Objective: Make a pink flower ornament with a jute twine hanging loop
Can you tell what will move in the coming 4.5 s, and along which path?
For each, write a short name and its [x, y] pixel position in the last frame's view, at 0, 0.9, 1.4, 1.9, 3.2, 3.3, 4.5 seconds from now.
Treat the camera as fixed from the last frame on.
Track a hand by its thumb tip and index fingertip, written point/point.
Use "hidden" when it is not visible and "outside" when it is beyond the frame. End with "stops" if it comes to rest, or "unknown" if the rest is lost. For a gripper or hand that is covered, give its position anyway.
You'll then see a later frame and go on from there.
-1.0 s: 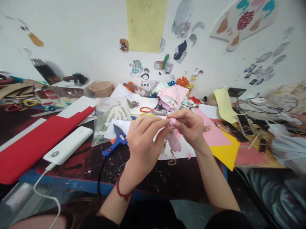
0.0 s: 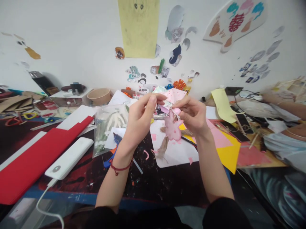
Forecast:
pink flower ornament with twine loop, bell and tassel: [173, 127] [180, 84] [182, 85] [181, 83] [182, 90] [183, 86] [183, 87]
left hand: [160, 99]/[167, 102] [176, 68]/[175, 74] [180, 69]/[179, 74] [171, 65]/[170, 70] [173, 63]/[172, 71] [172, 62]/[175, 71] [177, 69]/[175, 74]
right hand: [175, 113]/[173, 109] [184, 71]/[177, 64] [181, 77]/[182, 72] [177, 76]/[177, 63] [183, 82]/[182, 87] [185, 78]/[185, 82] [186, 78]/[186, 80]

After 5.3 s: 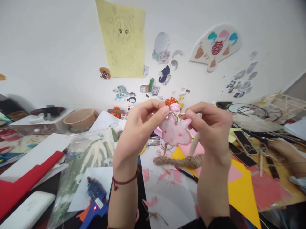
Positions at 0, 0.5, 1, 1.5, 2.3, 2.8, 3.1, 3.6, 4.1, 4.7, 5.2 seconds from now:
pink flower ornament with twine loop, bell and tassel: [176, 131] [189, 130] [189, 130] [180, 128] [186, 127] [197, 124] [197, 123] [193, 123] [170, 130] [174, 143] [174, 141]
left hand: [174, 107]/[168, 118] [178, 114]/[171, 126] [173, 118]/[171, 123] [174, 112]/[170, 116] [169, 103]/[162, 118] [168, 106]/[181, 113] [177, 114]/[183, 109] [175, 116]/[183, 111] [177, 120]/[169, 110] [180, 124]/[169, 106] [176, 120]/[176, 113]
right hand: [185, 112]/[185, 118] [188, 110]/[187, 115] [188, 107]/[187, 112] [186, 108]/[186, 114] [187, 108]/[187, 112] [189, 106]/[191, 111] [188, 106]/[190, 111] [190, 109]/[183, 108] [176, 118]/[169, 116] [184, 115]/[183, 126] [186, 113]/[189, 119]

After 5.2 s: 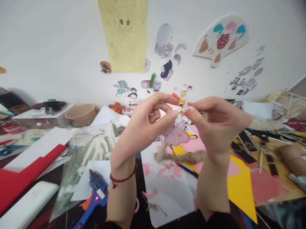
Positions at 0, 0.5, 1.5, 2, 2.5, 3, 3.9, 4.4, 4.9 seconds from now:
pink flower ornament with twine loop, bell and tassel: [175, 134] [167, 136] [168, 130] [170, 137] [174, 156] [168, 155] [176, 143] [182, 138] [186, 135]
scissors with red and yellow handles: [147, 139] [147, 139] [147, 139] [147, 139] [147, 139] [147, 139] [136, 133] [134, 129] [144, 127]
left hand: [179, 113]/[179, 107] [178, 106]/[176, 109] [175, 100]/[171, 105] [175, 104]/[174, 109] [127, 162]/[129, 158] [119, 203]/[123, 193] [135, 132]/[136, 139] [142, 137]/[136, 136] [155, 140]/[146, 135]
right hand: [189, 106]/[192, 113] [184, 112]/[189, 121] [185, 111]/[188, 114] [182, 110]/[178, 111] [175, 124]/[174, 124] [169, 131]/[170, 131] [178, 112]/[178, 112] [185, 106]/[184, 108] [191, 103]/[191, 105]

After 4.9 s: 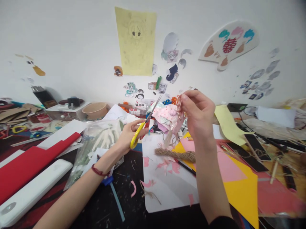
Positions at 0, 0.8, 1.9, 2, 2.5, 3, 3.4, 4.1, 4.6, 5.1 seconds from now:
pink flower ornament with twine loop, bell and tassel: [177, 123] [180, 124] [172, 135] [172, 136] [172, 137] [170, 138] [170, 138] [172, 131] [175, 128] [174, 128]
scissors with red and yellow handles: [146, 121] [143, 119] [156, 131] [155, 131] [154, 131] [153, 131] [152, 132] [143, 121] [148, 138] [148, 139]
left hand: [153, 129]/[147, 127] [149, 124]/[146, 117] [160, 138]/[158, 121] [160, 139]/[158, 121] [158, 138]/[155, 121] [157, 137]/[155, 121] [157, 138]/[155, 122] [148, 126]/[145, 118] [152, 143]/[148, 139] [180, 104]/[172, 109]
right hand: [181, 96]/[182, 97] [182, 96]/[184, 98] [178, 103]/[177, 104] [178, 103]/[177, 104] [177, 103]/[177, 105] [177, 103]/[177, 105] [177, 103]/[177, 105] [177, 100]/[177, 103] [175, 102]/[176, 105] [174, 102]/[176, 103]

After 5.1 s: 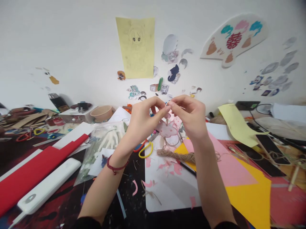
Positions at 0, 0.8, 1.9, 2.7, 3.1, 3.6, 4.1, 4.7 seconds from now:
pink flower ornament with twine loop, bell and tassel: [168, 129] [155, 116] [164, 113] [162, 116] [169, 115] [162, 116] stops
left hand: [172, 106]/[166, 111] [159, 89]/[160, 97] [146, 88]/[147, 91] [147, 93]/[147, 104] [152, 92]/[154, 99] [156, 92]/[157, 98] [161, 94]/[162, 100] [161, 95]/[161, 100]
right hand: [168, 103]/[169, 105] [157, 115]/[161, 116] [161, 112]/[166, 118] [171, 105]/[173, 116] [176, 101]/[175, 110] [167, 107]/[165, 109] [164, 109]/[163, 106] [168, 110]/[168, 104]

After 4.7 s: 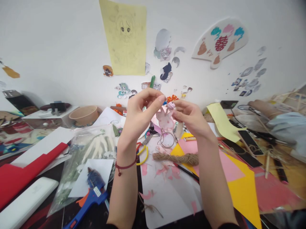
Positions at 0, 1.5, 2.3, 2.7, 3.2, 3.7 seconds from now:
pink flower ornament with twine loop, bell and tassel: [166, 120] [161, 124] [161, 125] [165, 124] [172, 124] [170, 121]
left hand: [166, 97]/[165, 102] [164, 97]/[161, 100] [171, 118]/[170, 105] [165, 116]/[172, 113] [165, 118]/[173, 115] [165, 115]/[174, 112]
right hand: [169, 113]/[168, 106] [163, 125]/[163, 126] [161, 122]/[163, 125] [166, 118]/[165, 117] [166, 114]/[167, 119] [166, 114]/[167, 118]

